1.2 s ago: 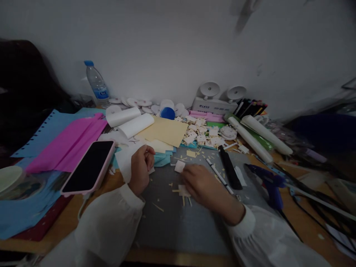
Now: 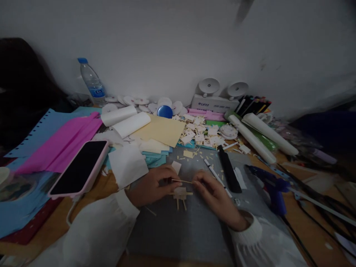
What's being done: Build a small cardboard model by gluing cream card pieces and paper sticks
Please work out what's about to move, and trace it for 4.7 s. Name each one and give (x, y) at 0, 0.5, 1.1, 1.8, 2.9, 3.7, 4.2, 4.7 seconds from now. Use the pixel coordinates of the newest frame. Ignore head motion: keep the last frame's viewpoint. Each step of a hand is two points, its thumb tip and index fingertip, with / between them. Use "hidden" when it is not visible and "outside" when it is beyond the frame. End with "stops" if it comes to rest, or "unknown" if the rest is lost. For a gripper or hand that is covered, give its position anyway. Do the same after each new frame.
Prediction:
thin cream stick: (183, 181) (185, 179) (182, 171) hidden hidden hidden hidden hidden
left hand: (181, 183)/(182, 186) (177, 174)/(178, 177) (169, 165)/(169, 168) (152, 153)/(151, 165) (149, 152)/(154, 155) (152, 157)/(156, 159) stops
right hand: (195, 180)/(194, 186) (196, 182)/(195, 187) (201, 175)/(201, 183) (186, 155)/(184, 158) (172, 147)/(166, 147) (247, 202)/(240, 197) unknown

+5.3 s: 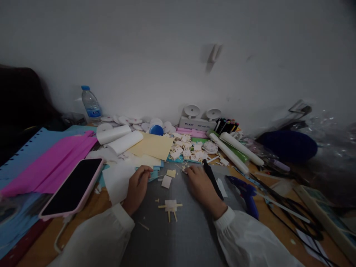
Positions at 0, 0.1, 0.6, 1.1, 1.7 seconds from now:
small pale square card piece: (166, 182) (166, 182) (175, 180) (182, 187) hidden
left hand: (149, 172)/(152, 173) (150, 172)/(154, 174) (156, 180)/(160, 180) (173, 201)/(173, 193) (172, 205)/(173, 196)
right hand: (192, 179)/(184, 174) (183, 181)/(177, 176) (177, 181)/(175, 183) (186, 185)/(181, 183) (180, 194)/(178, 191)

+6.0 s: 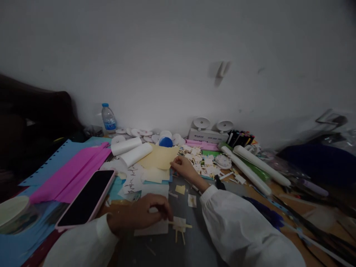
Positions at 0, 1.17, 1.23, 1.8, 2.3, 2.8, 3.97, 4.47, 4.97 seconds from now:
small card model with stick arms and legs: (179, 224) hidden hidden (186, 204) (190, 190) stops
large cream card sheet: (160, 157) (161, 175) (161, 176) (139, 185) outside outside outside outside outside
white paper sheet: (152, 208) (152, 208) (152, 208) (152, 208) (152, 208) hidden (151, 160) stops
right hand: (169, 162)/(169, 161) (202, 251)/(198, 248) (200, 247)/(194, 240) (191, 209)/(186, 203) (207, 233)/(200, 228) (234, 264)/(226, 255) outside/(232, 262) outside (249, 237)/(244, 226)

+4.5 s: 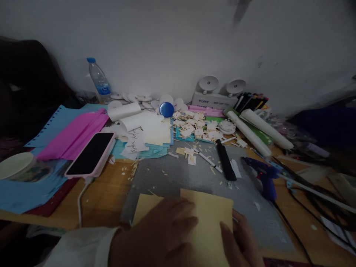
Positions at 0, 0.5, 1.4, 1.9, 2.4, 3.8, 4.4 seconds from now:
black utility knife: (226, 161) (226, 161) (236, 150) (233, 174) (193, 176) (164, 197) (170, 198)
large cream card sheet: (186, 230) (176, 215) stops
left hand: (190, 248)/(199, 223) (189, 259)/(195, 211) (193, 262)/(196, 209) (193, 250)/(196, 208) (203, 169)/(205, 172) (171, 167)/(173, 186) unknown
right hand: (223, 222)/(221, 209) (241, 185)/(237, 177) (240, 163)/(242, 149) (243, 189)/(237, 174) (208, 196)/(197, 177) (230, 142)/(221, 142) (199, 182)/(187, 176)

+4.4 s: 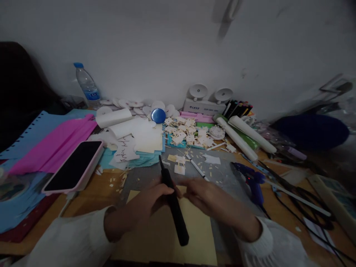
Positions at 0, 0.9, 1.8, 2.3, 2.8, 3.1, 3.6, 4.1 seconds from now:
black utility knife: (161, 212) (173, 215) (181, 193) (203, 182) (213, 175) (209, 174) (212, 169) (213, 168)
right hand: (190, 192)/(179, 186) (222, 154)/(215, 144) (223, 177)/(213, 158) (195, 180)/(187, 167) (202, 173)/(197, 169) (200, 170)/(192, 171) (203, 168)/(201, 168) (204, 164)/(202, 167)

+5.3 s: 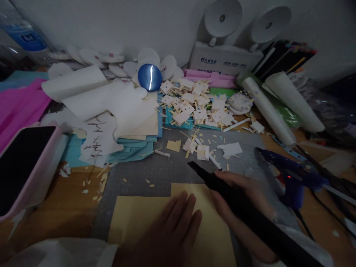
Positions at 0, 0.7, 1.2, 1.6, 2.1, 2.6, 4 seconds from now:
black utility knife: (245, 210) (246, 195) (264, 194) (282, 193) (274, 214) (228, 226) (230, 226)
left hand: (190, 237)/(199, 214) (188, 216)/(191, 193) (189, 193)/(187, 201) (158, 144)/(156, 138) (191, 247)/(204, 221) (189, 240)/(201, 221) (191, 242)/(200, 220)
right hand: (215, 188)/(217, 177) (225, 182)/(219, 172) unknown

